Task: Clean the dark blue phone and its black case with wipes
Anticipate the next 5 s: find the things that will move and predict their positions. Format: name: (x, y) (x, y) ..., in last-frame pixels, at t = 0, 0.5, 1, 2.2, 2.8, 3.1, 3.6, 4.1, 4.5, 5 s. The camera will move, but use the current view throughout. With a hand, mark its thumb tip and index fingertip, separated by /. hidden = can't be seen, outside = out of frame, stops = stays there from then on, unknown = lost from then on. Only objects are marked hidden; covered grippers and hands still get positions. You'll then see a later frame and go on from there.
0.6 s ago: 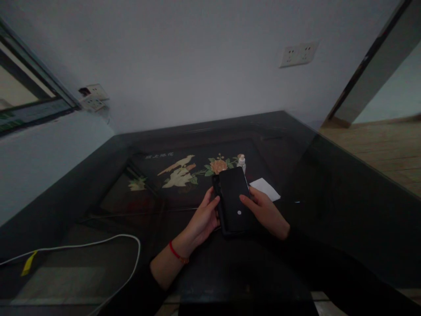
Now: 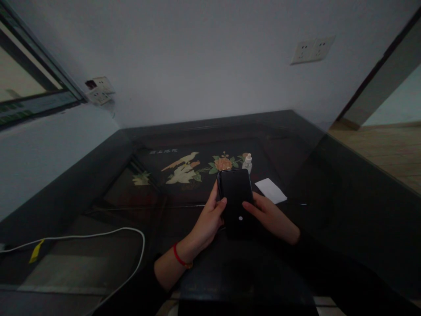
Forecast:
dark blue phone: (238, 202) (237, 206) (228, 198) (227, 195) (243, 212) (243, 213) (232, 202) (228, 194) stops
black phone case: (230, 203) (236, 207) (228, 199) (227, 196) (243, 213) (244, 213) (232, 203) (228, 195) stops
left hand: (229, 198)/(218, 180) (235, 202)/(220, 183) (230, 197)/(213, 178) (227, 194)/(212, 174) (242, 213)/(231, 185) (244, 213)/(233, 184) (232, 197)/(221, 179) (226, 191)/(221, 180) (227, 188)/(219, 178) (220, 192)/(215, 178)
right hand: (240, 202)/(235, 201) (243, 208)/(243, 212) (244, 201)/(245, 193) (240, 211)/(236, 209) (256, 186)/(247, 185) (255, 186)/(247, 186) (244, 196)/(241, 181) (236, 196)/(234, 179) (236, 190)/(232, 179) (266, 182)/(267, 173)

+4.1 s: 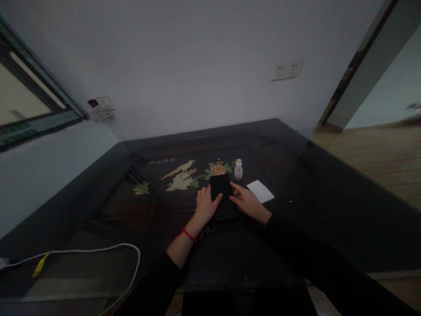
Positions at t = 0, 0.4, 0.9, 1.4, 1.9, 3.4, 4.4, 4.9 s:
white wipe: (260, 191) (260, 191) (257, 190) (242, 196) stops
left hand: (221, 193)/(217, 184) (222, 191)/(215, 183) (216, 195)/(211, 182) (214, 195)/(212, 184) (212, 192)/(212, 184) (210, 187)/(210, 178) unknown
right hand: (231, 198)/(229, 182) (231, 193)/(227, 183) (256, 183)/(257, 175) (243, 193)/(242, 183) (236, 176)/(238, 173) (239, 193)/(232, 185) (235, 196)/(231, 188) (235, 196)/(231, 187)

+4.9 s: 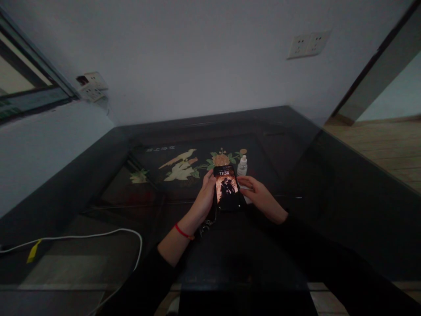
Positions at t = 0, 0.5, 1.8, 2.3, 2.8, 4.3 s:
dark blue phone: (228, 188) (227, 188) (227, 187) (222, 190) (226, 200) (219, 187)
black phone case: (228, 189) (227, 189) (227, 188) (222, 191) (226, 201) (219, 188)
left hand: (213, 176)/(214, 169) (215, 177)/(216, 169) (222, 189)/(220, 183) (218, 181)/(214, 174) (226, 187)/(225, 179) (201, 177)/(203, 177)
right hand: (239, 190)/(235, 180) (238, 192)/(234, 181) (238, 192)/(235, 180) (244, 181)/(239, 175) (241, 184)/(243, 189) (253, 202)/(243, 193)

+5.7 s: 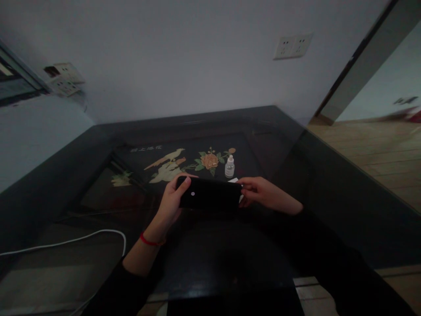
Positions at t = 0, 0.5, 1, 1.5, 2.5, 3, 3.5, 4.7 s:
dark blue phone: (209, 194) (208, 194) (206, 196) (209, 198) (213, 182) (223, 197) (221, 202) (215, 193)
black phone case: (209, 195) (208, 195) (206, 197) (209, 199) (214, 182) (222, 197) (218, 200) (200, 194)
left hand: (192, 177)/(195, 179) (192, 179)/(195, 181) (188, 180)/(192, 181) (190, 179)/(193, 182) (189, 176)/(194, 176) (206, 190)/(229, 199) (212, 192)/(227, 195) (201, 185)/(205, 183)
right hand: (238, 195)/(230, 191) (239, 200)/(229, 194) (240, 204)/(230, 200) (238, 205)/(228, 202) (240, 178)/(234, 168) (236, 184)/(231, 168) (232, 185)/(229, 169) (225, 198)/(224, 178)

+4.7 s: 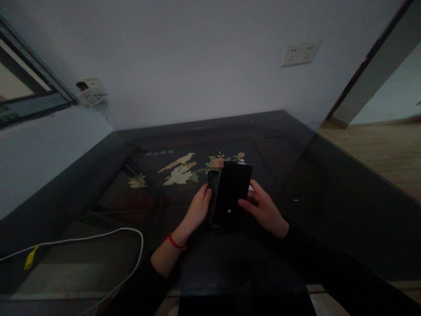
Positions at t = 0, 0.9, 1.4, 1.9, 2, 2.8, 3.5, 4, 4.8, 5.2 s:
dark blue phone: (232, 194) (224, 197) (224, 197) (231, 198) stops
black phone case: (214, 196) (200, 196) stops
white bottle dropper cap: (242, 162) (242, 162) (242, 162) (242, 162) (242, 162) (242, 162) (243, 156) (245, 153) (257, 178) (256, 143)
left hand: (212, 187)/(216, 186) (193, 186)/(191, 179) (194, 185)/(192, 178) (194, 185)/(193, 175) (194, 184)/(193, 175) (232, 176)/(229, 166) (243, 169)/(240, 165) (244, 169)/(241, 163) unknown
right hand: (237, 200)/(236, 182) (230, 189)/(227, 181) (231, 188)/(230, 173) (221, 193)/(228, 177) (220, 193)/(228, 177) (241, 158)/(244, 155) (239, 160)/(239, 159) (242, 150)/(242, 151) (253, 172)/(255, 176) (255, 138)/(255, 139)

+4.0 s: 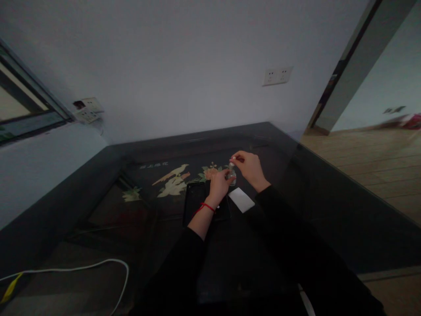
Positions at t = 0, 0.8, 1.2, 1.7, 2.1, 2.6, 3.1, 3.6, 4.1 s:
black phone case: (194, 204) (194, 204) (194, 204) (194, 204) (194, 204) (197, 206) (195, 202) (225, 217) (225, 217)
white wipe: (241, 200) (241, 200) (241, 200) (241, 200) (241, 200) (239, 197) (247, 180) (232, 192) (232, 190)
white bottle dropper cap: (232, 163) (244, 186) (241, 155) (235, 164) stops
right hand: (231, 161)/(231, 161) (242, 181)/(243, 184) (241, 150)/(241, 151) (232, 164)/(234, 165) (246, 175)/(250, 179) (240, 198)/(240, 190) (243, 180)/(245, 181) (238, 199)/(231, 197) (234, 194)/(232, 193)

